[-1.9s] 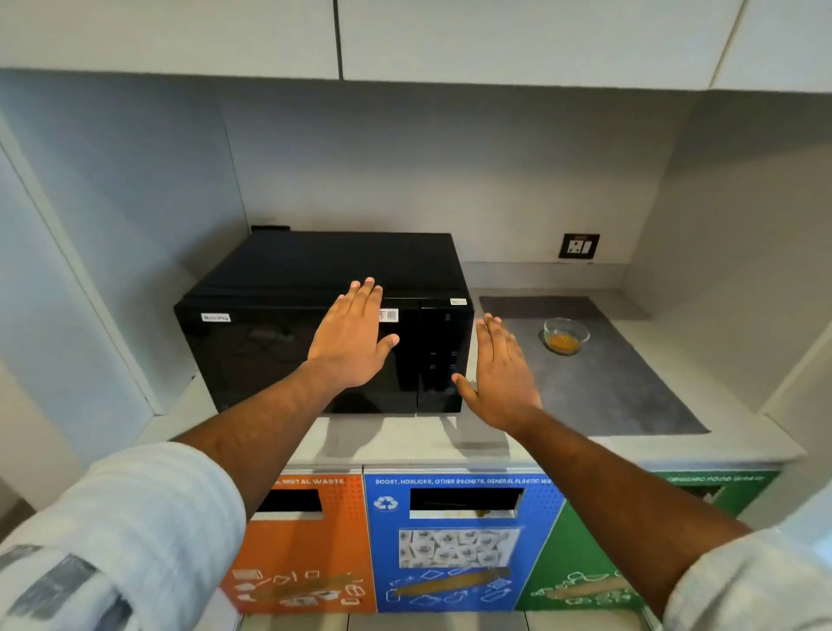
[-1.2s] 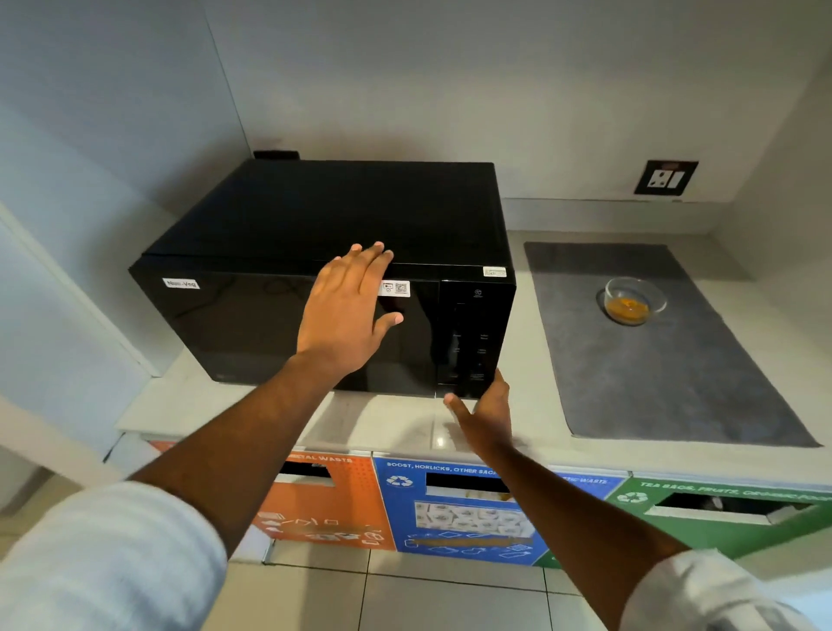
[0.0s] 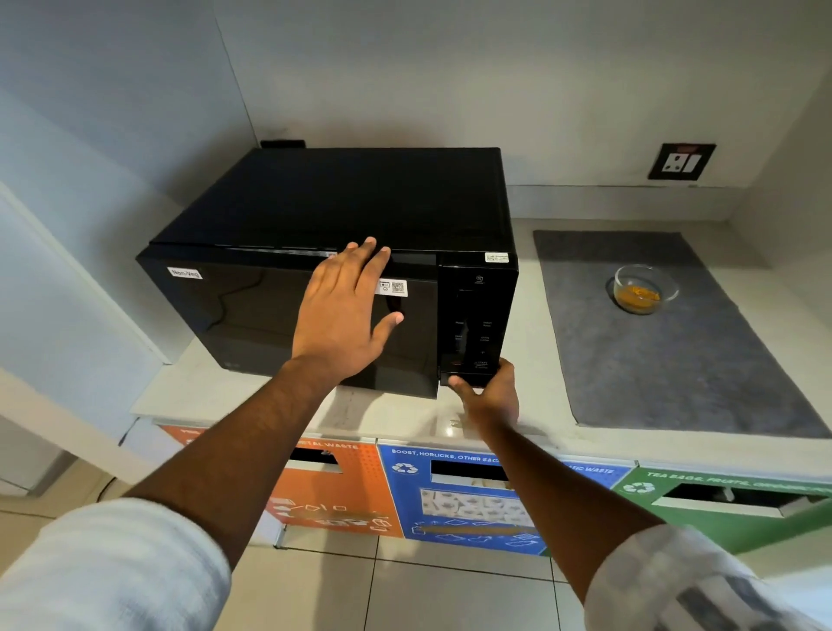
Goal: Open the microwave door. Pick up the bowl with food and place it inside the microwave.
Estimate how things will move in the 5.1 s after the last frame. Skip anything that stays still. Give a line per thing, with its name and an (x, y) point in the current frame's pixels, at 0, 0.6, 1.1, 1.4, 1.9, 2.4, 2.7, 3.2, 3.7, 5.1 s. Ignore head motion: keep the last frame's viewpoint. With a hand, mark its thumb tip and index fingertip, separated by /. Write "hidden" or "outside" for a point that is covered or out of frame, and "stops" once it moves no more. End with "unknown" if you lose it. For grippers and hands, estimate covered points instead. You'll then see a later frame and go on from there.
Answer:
black microwave door: (304, 327) (288, 363) (254, 401) (189, 446) (109, 446) (81, 450) (169, 356) stops
left hand: (399, 310)/(378, 247) (346, 296)/(347, 318) (257, 318)/(234, 292) (218, 352)/(141, 300) (167, 380)/(82, 308) (153, 388)/(72, 310) (207, 368)/(145, 293) (447, 383)/(412, 296) (633, 366)/(607, 301) (630, 271)/(633, 268)
right hand: (451, 376)/(488, 360) (476, 307)/(513, 288) (444, 290)/(479, 252) (441, 313)/(473, 253) (438, 323)/(472, 255) (437, 327)/(470, 256) (440, 350)/(468, 275) (562, 401)/(604, 340) (683, 384)/(718, 343) (665, 271)/(647, 271)

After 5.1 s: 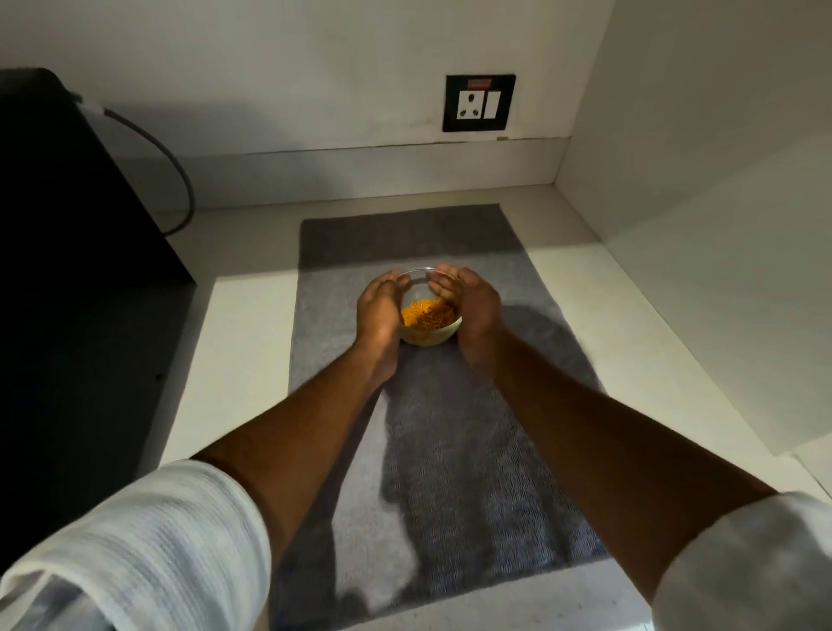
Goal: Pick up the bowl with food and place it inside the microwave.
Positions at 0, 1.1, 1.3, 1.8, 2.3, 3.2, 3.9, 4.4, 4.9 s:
small glass bowl with orange food: (428, 308) (352, 522) outside hidden hidden outside outside outside outside
left hand: (400, 283)/(408, 276) (277, 469)/(322, 445) outside unknown
right hand: (454, 274)/(436, 275) (392, 455)/(371, 435) (231, 608)/(184, 581) unknown

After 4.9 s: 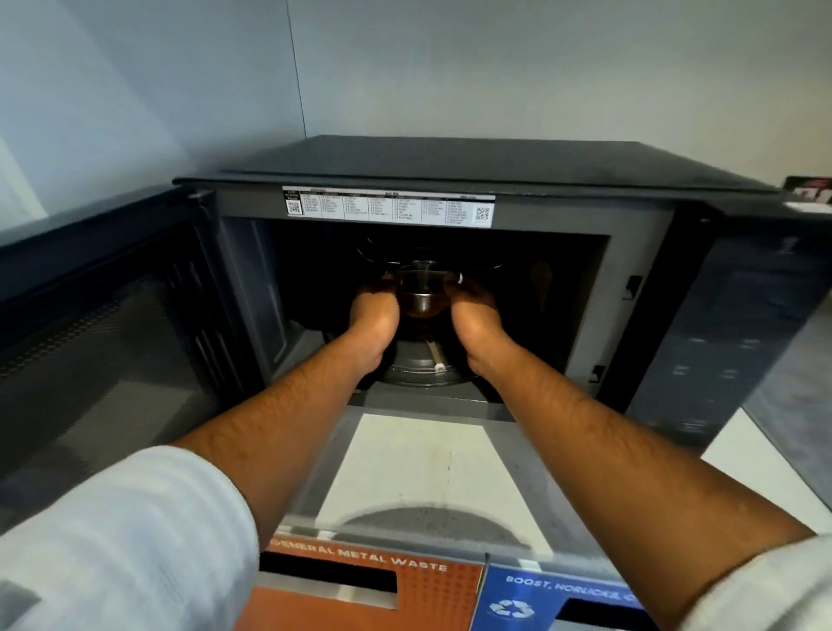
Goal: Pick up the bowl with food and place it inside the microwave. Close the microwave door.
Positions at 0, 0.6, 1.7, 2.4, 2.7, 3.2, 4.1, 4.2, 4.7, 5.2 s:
black microwave door: (94, 364) (94, 364) (4, 530) (113, 565) (279, 507) (390, 389) (405, 336) (412, 331) (404, 327) (404, 327)
small glass bowl with orange food: (422, 291) (436, 280) (436, 280) (436, 280) (436, 280) hidden hidden hidden hidden hidden
left hand: (387, 275)/(394, 282) (404, 334)/(382, 311) unknown
right hand: (448, 281)/(438, 279) (477, 325)/(489, 296) (828, 320)/outside (814, 347)/outside (788, 336)/outside outside (762, 210)/(780, 187) (773, 201)/(779, 179) (756, 198)/(763, 196) (762, 247)/(803, 155)

